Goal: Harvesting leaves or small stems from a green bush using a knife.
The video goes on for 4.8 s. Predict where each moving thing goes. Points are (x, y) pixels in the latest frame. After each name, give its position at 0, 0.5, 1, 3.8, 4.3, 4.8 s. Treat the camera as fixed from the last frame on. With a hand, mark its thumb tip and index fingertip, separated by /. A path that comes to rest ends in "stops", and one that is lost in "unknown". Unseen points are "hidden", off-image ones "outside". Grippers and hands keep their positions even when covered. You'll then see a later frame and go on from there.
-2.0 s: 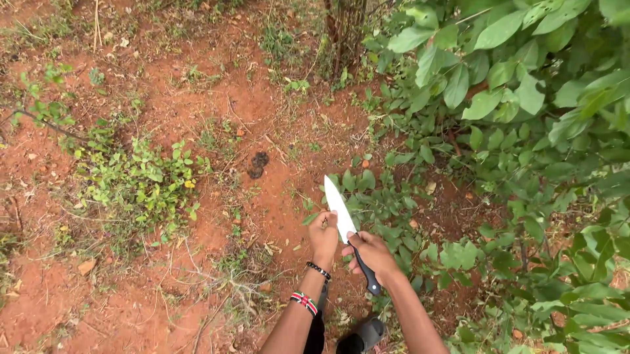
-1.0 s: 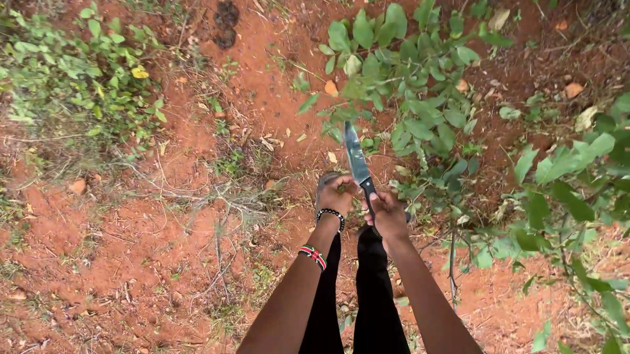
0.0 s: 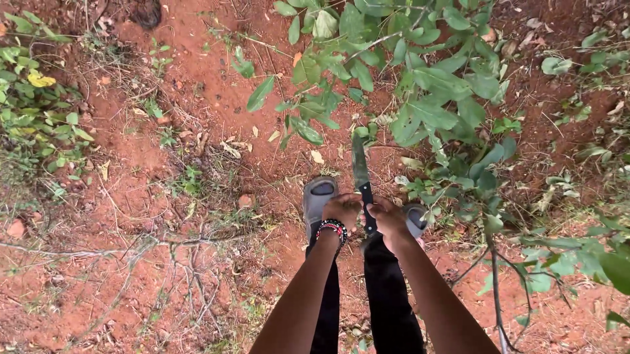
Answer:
black-handled kitchen knife: (363, 183) (353, 184) (349, 189) hidden hidden hidden
left hand: (361, 203)/(361, 200) (355, 211)/(356, 207) (347, 217)/(347, 214) unknown

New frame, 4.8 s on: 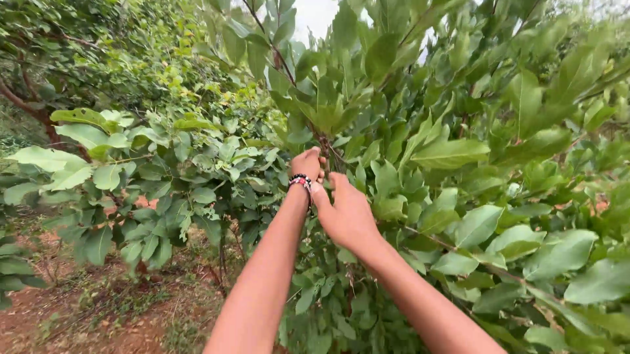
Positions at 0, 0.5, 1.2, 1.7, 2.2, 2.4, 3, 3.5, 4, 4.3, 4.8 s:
left hand: (316, 148)/(322, 151) (327, 142)/(334, 139) (350, 137)/(356, 136) (348, 152)/(351, 152) (343, 160)/(340, 159) (344, 165)/(341, 162) (356, 147)/(346, 138) (358, 147)/(348, 142) (351, 148)/(348, 148) (342, 152)/(339, 152) (327, 144)/(324, 147)
right hand: (315, 188)/(331, 176) (328, 174)/(347, 168) (339, 178)/(353, 170) (338, 165)/(348, 162) (341, 155)/(344, 158) (345, 155)/(345, 159) (363, 158)/(363, 162) (363, 154)/(362, 158) (360, 159)/(358, 158) (365, 186)/(363, 186) (344, 188)/(344, 184)

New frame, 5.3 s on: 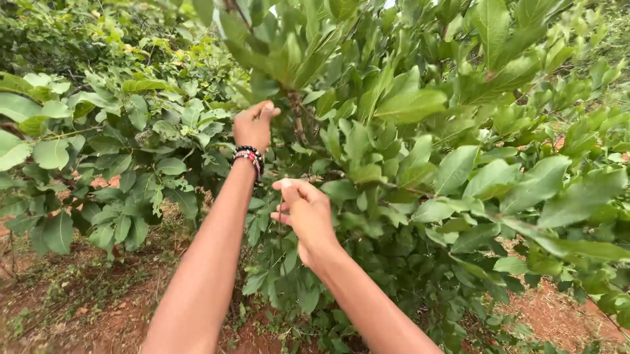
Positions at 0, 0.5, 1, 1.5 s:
long thin green stem: hidden (349, 346) outside outside
left hand: (270, 108)/(270, 110) (295, 348)/(311, 353) outside outside
right hand: (286, 185)/(276, 188) (370, 325)/(358, 328) outside outside

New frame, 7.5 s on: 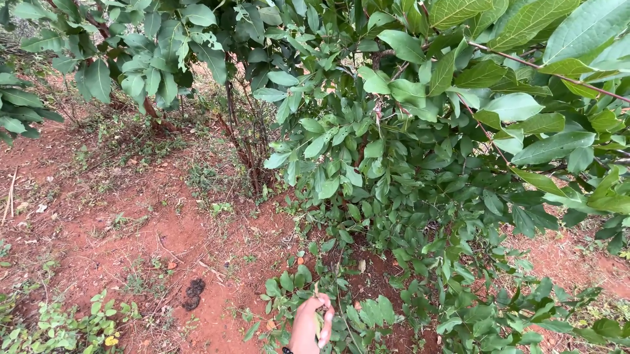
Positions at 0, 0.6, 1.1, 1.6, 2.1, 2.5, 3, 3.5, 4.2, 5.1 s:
small bundle of short twig pieces: (320, 315) (336, 334) (350, 351) (350, 334) (345, 303) (326, 285) (319, 280) (318, 280) (318, 286) (290, 276)
long thin green stem: (343, 310) (377, 330) (407, 349) (408, 336) (436, 317) (409, 292) (391, 290) (342, 288) (341, 296) (338, 298)
left hand: (320, 299)/(327, 304) (335, 293)/(333, 303) outside (363, 340)/(365, 350) (355, 304)/(360, 313) (337, 281)/(332, 288) (327, 276)/(321, 283) (326, 275)/(323, 281) (326, 283)/(322, 291) (299, 268)/(305, 280)

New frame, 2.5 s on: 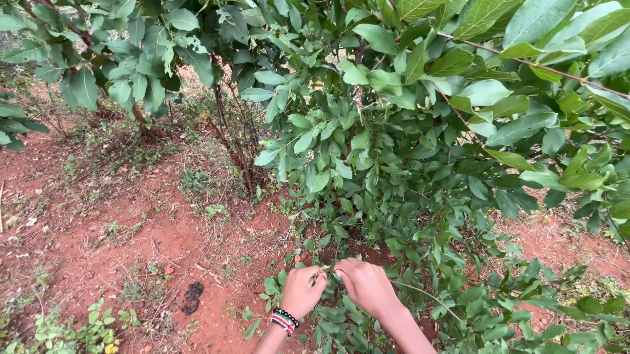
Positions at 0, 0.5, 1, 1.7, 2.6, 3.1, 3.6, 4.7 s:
small bundle of short twig pieces: (314, 279) (307, 275) (306, 275) (307, 281) (279, 273) (308, 288) (286, 287) (321, 292)
long thin green stem: (394, 281) (377, 280) (329, 281) (329, 289) (326, 291) (385, 310) (355, 288) (364, 290)
left hand: (324, 275)/(320, 282) (314, 271)/(309, 278) (314, 270)/(311, 275) (314, 278)/(311, 286) (288, 265)/(294, 276) (321, 286)/(318, 287) (300, 288)/(295, 291) (332, 297)/(328, 296)
right hand: (341, 273)/(339, 270) (328, 270)/(323, 265) (323, 275)/(321, 270) (324, 284)/(322, 280) (332, 291)/(326, 283) (329, 294)/(328, 289) (347, 288)/(349, 284) (340, 296)/(340, 290)

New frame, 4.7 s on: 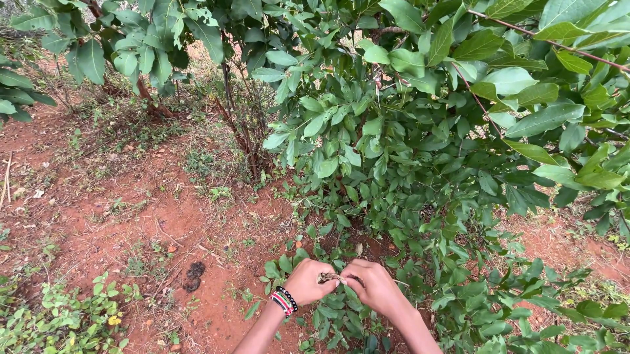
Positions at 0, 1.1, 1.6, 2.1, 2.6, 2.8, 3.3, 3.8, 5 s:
small bundle of short twig pieces: (326, 277) (324, 269) (318, 270) (323, 272) (329, 278) (331, 280) (332, 284) (331, 279) (341, 280)
long thin green stem: (369, 278) (351, 270) (379, 270) (344, 269) (345, 272) (346, 276) (354, 290) hidden hidden
left hand: (337, 283)/(332, 282) (338, 266)/(339, 266) (333, 265)/(335, 269) (336, 269)/(336, 271) (339, 276)/(334, 279) (338, 278)/(337, 281) (340, 291)/(335, 292) (347, 288)/(346, 293) (349, 276)/(344, 280)
right hand: (345, 282)/(345, 276) (344, 268)/(345, 264) (344, 276)/(345, 270) (355, 268)/(356, 264) (348, 277)/(354, 279) (346, 286)/(348, 279) (349, 295)/(348, 292) (353, 289)/(348, 294) (356, 280)/(355, 278)

